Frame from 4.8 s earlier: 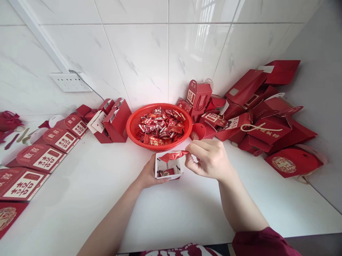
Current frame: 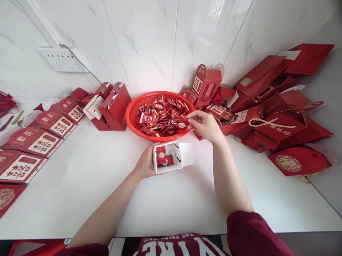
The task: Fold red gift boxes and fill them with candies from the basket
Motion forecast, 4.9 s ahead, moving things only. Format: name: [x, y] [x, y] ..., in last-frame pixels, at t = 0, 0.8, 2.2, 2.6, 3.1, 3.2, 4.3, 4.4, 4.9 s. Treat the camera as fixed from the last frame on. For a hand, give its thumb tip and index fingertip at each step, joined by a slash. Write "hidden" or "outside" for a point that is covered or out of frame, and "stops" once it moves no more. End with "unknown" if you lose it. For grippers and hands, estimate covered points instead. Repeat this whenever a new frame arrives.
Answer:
red gift box with round gold emblem: [169, 157] [167, 158] hidden [170, 158] [173, 164] [172, 164] [169, 172] [168, 173] [164, 177]
red candy packet with small emblem: [161, 154] [161, 158] hidden [163, 160] [166, 163] [165, 163] hidden hidden hidden
small red and gold candy: hidden hidden [150, 119] [171, 129] [177, 163] [177, 163] hidden hidden hidden
right hand: [189, 121]/[187, 120] [157, 129]/[150, 131] [150, 123]/[150, 122] [176, 130]/[176, 126] [194, 163]/[188, 149] [196, 176]/[198, 142] [176, 176]/[179, 153] [175, 179]/[180, 151] [172, 180]/[169, 164]

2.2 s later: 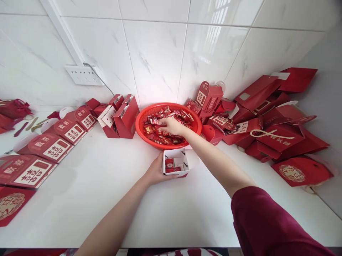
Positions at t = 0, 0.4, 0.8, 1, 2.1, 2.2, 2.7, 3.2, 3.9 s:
red gift box with round gold emblem: hidden [179, 164] [182, 170] [182, 170] [180, 177] [179, 178] [175, 182] [108, 171] [88, 146]
small red and gold candy: [159, 126] [183, 135] [186, 168] [186, 168] hidden hidden hidden hidden hidden
right hand: [160, 130]/[159, 129] [188, 136]/[187, 133] [203, 168]/[198, 155] [206, 181]/[206, 148] [187, 181]/[189, 159] [185, 183]/[190, 156] [183, 184]/[179, 169] [186, 178]/[182, 164] [184, 179]/[180, 165]

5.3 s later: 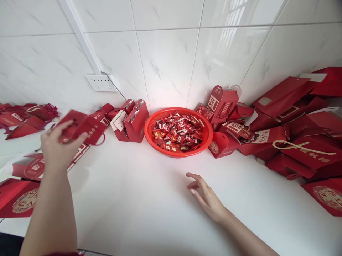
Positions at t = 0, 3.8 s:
red gift box with round gold emblem: [81, 129] [103, 103]
left hand: [88, 134]/[70, 121] [110, 110]/[100, 112]

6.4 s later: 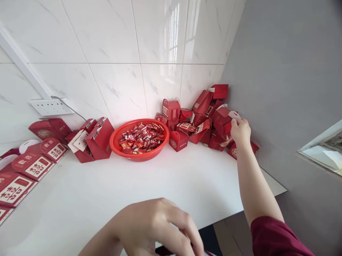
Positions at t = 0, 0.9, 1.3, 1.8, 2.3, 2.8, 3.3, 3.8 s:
red gift box with gold script and cord: [224, 122] [156, 182] [163, 181] [160, 183] [158, 184] [154, 182] [153, 180] [152, 177]
right hand: [233, 120]/[230, 119] [160, 167]/[157, 169] [167, 167]/[169, 170] [169, 194]/[161, 162] [163, 194]/[156, 165] [161, 194]/[156, 163] [158, 193]/[156, 163] [155, 195]/[160, 158]

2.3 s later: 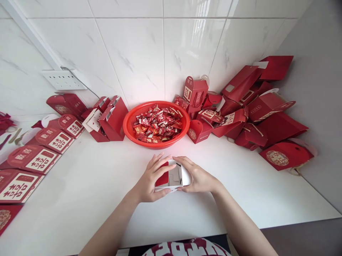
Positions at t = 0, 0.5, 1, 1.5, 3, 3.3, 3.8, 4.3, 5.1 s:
red gift box with gold script and cord: [171, 176] [167, 173] [166, 171] [165, 169] [164, 161] [164, 162] stops
red candy packet with gold pattern: hidden hidden hidden hidden hidden [165, 135] [170, 128] [160, 164] [164, 165]
left hand: [171, 190]/[175, 168] [152, 172]/[152, 172] [153, 169]/[158, 154] [166, 185]/[156, 149] [162, 173]/[158, 150] stops
right hand: [179, 191]/[173, 158] [176, 190]/[172, 156] [173, 189]/[172, 155] [169, 189]/[176, 150] [166, 127]/[166, 109] [163, 138]/[164, 128] [168, 130]/[167, 129] [164, 133]/[160, 135] [163, 135]/[154, 127]

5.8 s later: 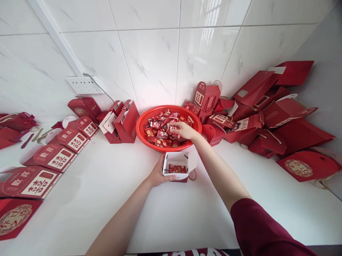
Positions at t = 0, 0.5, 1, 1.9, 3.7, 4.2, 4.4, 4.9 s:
red gift box with gold script and cord: [177, 167] [178, 167] [180, 167] [179, 170] hidden [185, 174] [184, 174] [184, 177]
red and white candy packet: [174, 129] [185, 137] [199, 136] [180, 168] hidden hidden hidden hidden
right hand: [171, 131]/[169, 127] [181, 144]/[177, 131] [197, 143]/[189, 131] [193, 131]/[185, 133] [210, 165]/[203, 144] [193, 192]/[185, 169] [192, 178]/[187, 164] [193, 179]/[185, 173]

